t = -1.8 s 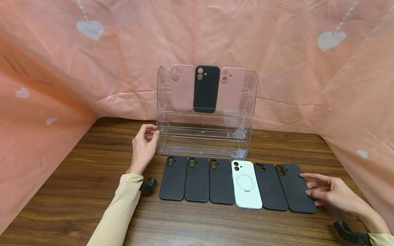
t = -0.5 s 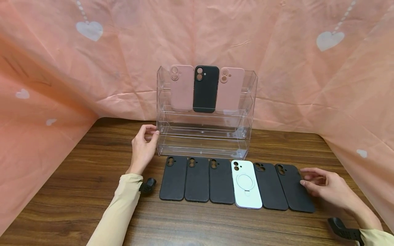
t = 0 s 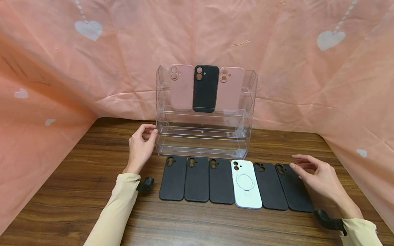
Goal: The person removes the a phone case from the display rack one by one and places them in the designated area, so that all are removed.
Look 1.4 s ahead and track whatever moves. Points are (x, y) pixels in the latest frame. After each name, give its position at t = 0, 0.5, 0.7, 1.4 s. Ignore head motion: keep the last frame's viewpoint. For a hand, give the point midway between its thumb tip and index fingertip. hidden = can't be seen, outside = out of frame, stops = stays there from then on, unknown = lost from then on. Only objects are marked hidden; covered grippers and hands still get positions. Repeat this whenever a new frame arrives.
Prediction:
left hand: (160, 129) (160, 116) (162, 109) (172, 91)
right hand: (296, 161) (280, 151) (274, 147) (257, 140)

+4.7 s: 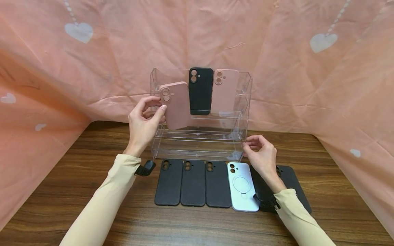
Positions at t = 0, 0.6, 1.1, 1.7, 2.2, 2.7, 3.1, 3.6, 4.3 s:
pink phone case: (176, 105) (179, 124) (173, 142) (155, 165) (145, 170) (142, 177) (143, 182) stops
left hand: (166, 103) (171, 120) (166, 136) (151, 154) (141, 159) (139, 165) (142, 169) stops

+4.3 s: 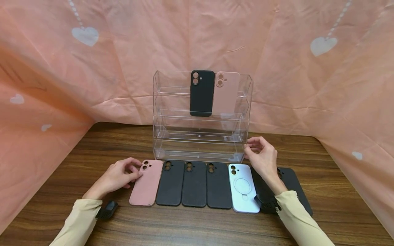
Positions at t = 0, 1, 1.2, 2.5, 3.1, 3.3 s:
left hand: (146, 170) (168, 134) (174, 129) (192, 95) (195, 96) (195, 97)

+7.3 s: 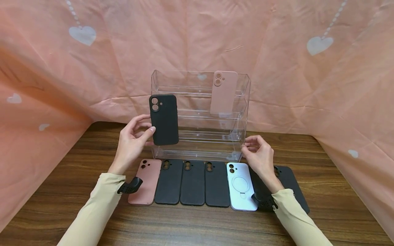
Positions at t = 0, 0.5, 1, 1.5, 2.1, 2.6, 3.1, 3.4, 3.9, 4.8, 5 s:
black phone case: (164, 120) (157, 126) (148, 134) (140, 141) (129, 148) (124, 160) (121, 172) (121, 175) (122, 178) (123, 179) (126, 182)
left hand: (156, 122) (148, 128) (140, 136) (131, 142) (121, 148) (116, 157) (114, 165) (113, 169) (116, 172) (117, 176) (118, 171)

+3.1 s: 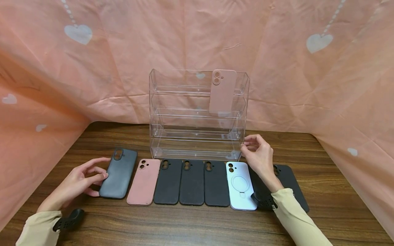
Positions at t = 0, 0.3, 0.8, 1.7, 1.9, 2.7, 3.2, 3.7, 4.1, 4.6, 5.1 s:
black phone case: (118, 174) (118, 176) (119, 179) (121, 181) (123, 183) stops
left hand: (112, 166) (112, 170) (114, 173) (116, 176) (117, 171) (135, 149) (147, 139) (160, 130) (174, 122) (189, 112) (200, 104)

